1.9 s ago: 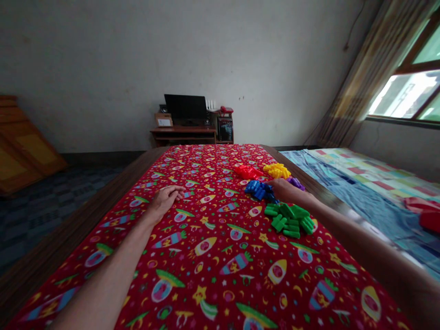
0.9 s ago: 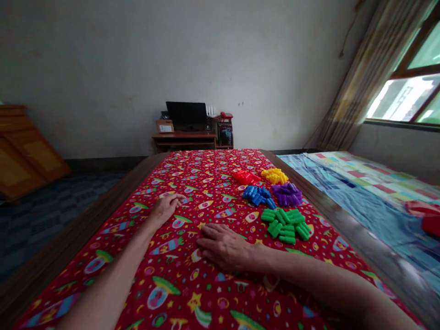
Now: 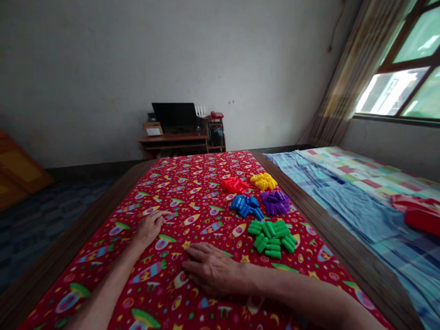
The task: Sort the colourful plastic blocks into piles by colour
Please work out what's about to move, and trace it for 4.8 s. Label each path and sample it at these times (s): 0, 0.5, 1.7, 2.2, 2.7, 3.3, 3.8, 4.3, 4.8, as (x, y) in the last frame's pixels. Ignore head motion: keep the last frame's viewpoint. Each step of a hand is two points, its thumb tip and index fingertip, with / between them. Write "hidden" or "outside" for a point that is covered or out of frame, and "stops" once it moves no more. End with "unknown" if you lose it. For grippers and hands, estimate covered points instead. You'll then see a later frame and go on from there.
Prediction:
pile of colourful plastic blocks: (260, 209) (260, 209) (250, 201) (243, 202) (234, 216) (222, 231) (186, 252) (168, 251) (157, 254)
left hand: (163, 218)/(171, 219) (164, 218)/(171, 218) (272, 229)/(273, 226) (233, 203)/(236, 191) (220, 184)/(220, 187) (210, 212)/(212, 208) (193, 254)/(202, 231) (220, 258)/(220, 255) (163, 239)/(165, 230)
right hand: (190, 282)/(187, 276) (308, 167)/(287, 164) (249, 173)/(248, 183) (244, 167)/(239, 174) (239, 174)/(231, 180) (222, 200)/(215, 203) (246, 178)/(245, 186) (189, 195)/(186, 204) (169, 202)/(158, 213)

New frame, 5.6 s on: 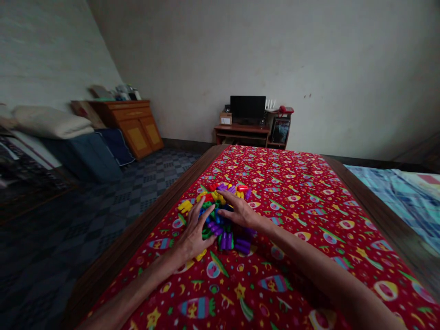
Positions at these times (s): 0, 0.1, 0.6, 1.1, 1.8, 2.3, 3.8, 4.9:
pile of colourful plastic blocks: (217, 220) (217, 220) (217, 226) (212, 226) (210, 226) (210, 220) (214, 216) (239, 236)
left hand: (214, 229)/(214, 205) (215, 224)/(216, 202) (210, 186)/(214, 182) (223, 181)/(228, 176) (232, 193)/(236, 193) (222, 286)/(238, 263) (187, 200)/(189, 188) (268, 188)/(274, 191)
right hand: (218, 211)/(214, 191) (221, 201)/(216, 186) (215, 197)/(210, 194) (215, 233)/(204, 218) (224, 238)/(216, 221) (236, 207)/(232, 196) (245, 188)/(240, 193) (294, 197)/(292, 190)

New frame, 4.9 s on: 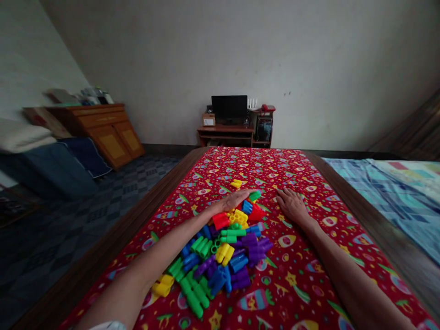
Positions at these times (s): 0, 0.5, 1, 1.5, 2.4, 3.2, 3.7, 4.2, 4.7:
pile of colourful plastic blocks: (220, 247) (227, 250) (229, 253) (260, 235) (271, 235) (265, 224) (255, 223) stops
yellow plastic block: hidden hidden hidden hidden (275, 183) (275, 183) (278, 179) (320, 184) (325, 185)
left hand: (249, 192)/(256, 193) (267, 197)/(273, 202) (172, 288)/(169, 247) (248, 253)/(250, 213) (268, 209)/(274, 198) (250, 204)/(257, 195) (231, 196)/(240, 192) (235, 198)/(241, 195) (235, 198)/(240, 195)
right hand: (277, 197)/(275, 190) (279, 196)/(277, 190) (279, 196)/(277, 190) (280, 197)/(277, 191) (285, 192)/(279, 188) (285, 182)/(274, 188) (281, 183)/(280, 183) (323, 182)/(321, 189) (277, 200)/(269, 195)

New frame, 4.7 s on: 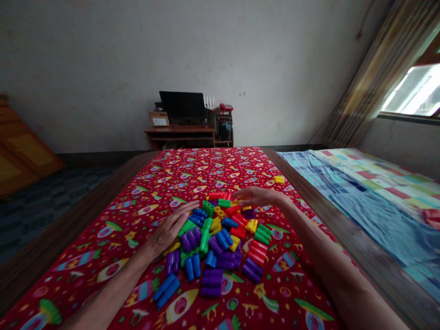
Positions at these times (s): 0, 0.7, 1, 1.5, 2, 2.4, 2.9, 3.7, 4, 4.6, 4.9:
yellow plastic block: (236, 203) (270, 178) (273, 184) stops
yellow plastic block: hidden (236, 204) (236, 204) (235, 202) (270, 177) (267, 180) stops
yellow plastic block: hidden hidden hidden hidden hidden hidden hidden hidden hidden (262, 185) (247, 191)
red plastic block: hidden hidden hidden hidden hidden hidden hidden hidden hidden (253, 188) (238, 196)
right hand: (240, 204)/(231, 199) (269, 178)/(265, 175) (280, 184)/(273, 179) (238, 208)/(228, 206) (269, 178)/(266, 176) (225, 207)/(218, 205) (245, 211)/(235, 214) (247, 220)/(242, 221) (247, 222)/(237, 219) (263, 187)/(264, 189) (248, 191)/(249, 194)

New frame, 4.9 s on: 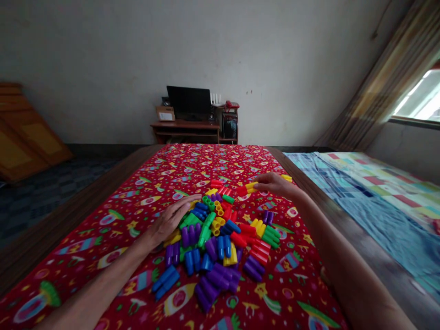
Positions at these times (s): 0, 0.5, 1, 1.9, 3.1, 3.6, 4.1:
yellow plastic block: (252, 187) (243, 178) (287, 181) (286, 183) hidden hidden hidden
red plastic block: (242, 192) (207, 207) (202, 206) (202, 213) stops
yellow plastic block: (212, 192) (212, 192) (212, 192) (212, 192) (212, 192) (217, 189) (278, 176)
left hand: (192, 203)/(202, 198) (207, 212)/(208, 207) (202, 209)/(206, 205) (194, 213)/(202, 203) (196, 214)/(205, 205) stops
right hand: (252, 187)/(253, 191) (246, 177)/(244, 181) (289, 180)/(289, 184) (227, 203)/(224, 202) (232, 189)/(225, 184) (215, 194)/(215, 194) (277, 176)/(273, 175)

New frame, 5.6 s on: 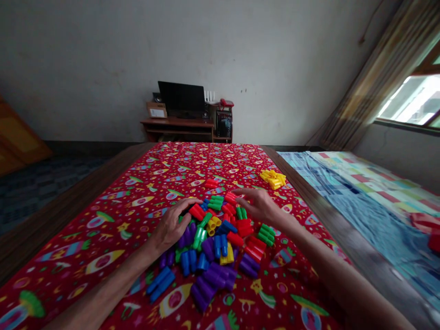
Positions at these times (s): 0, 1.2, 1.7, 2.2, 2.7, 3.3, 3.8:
yellow plastic block: (214, 224) (284, 172) hidden hidden hidden hidden hidden
yellow plastic block: (227, 255) (227, 255) (227, 255) (219, 251) (279, 174) hidden hidden
right hand: (239, 198)/(233, 195) (289, 176)/(286, 170) (274, 176)/(267, 175) (228, 248)/(222, 249) (280, 175)/(279, 180) (289, 187)/(286, 191) (254, 188)/(249, 185)

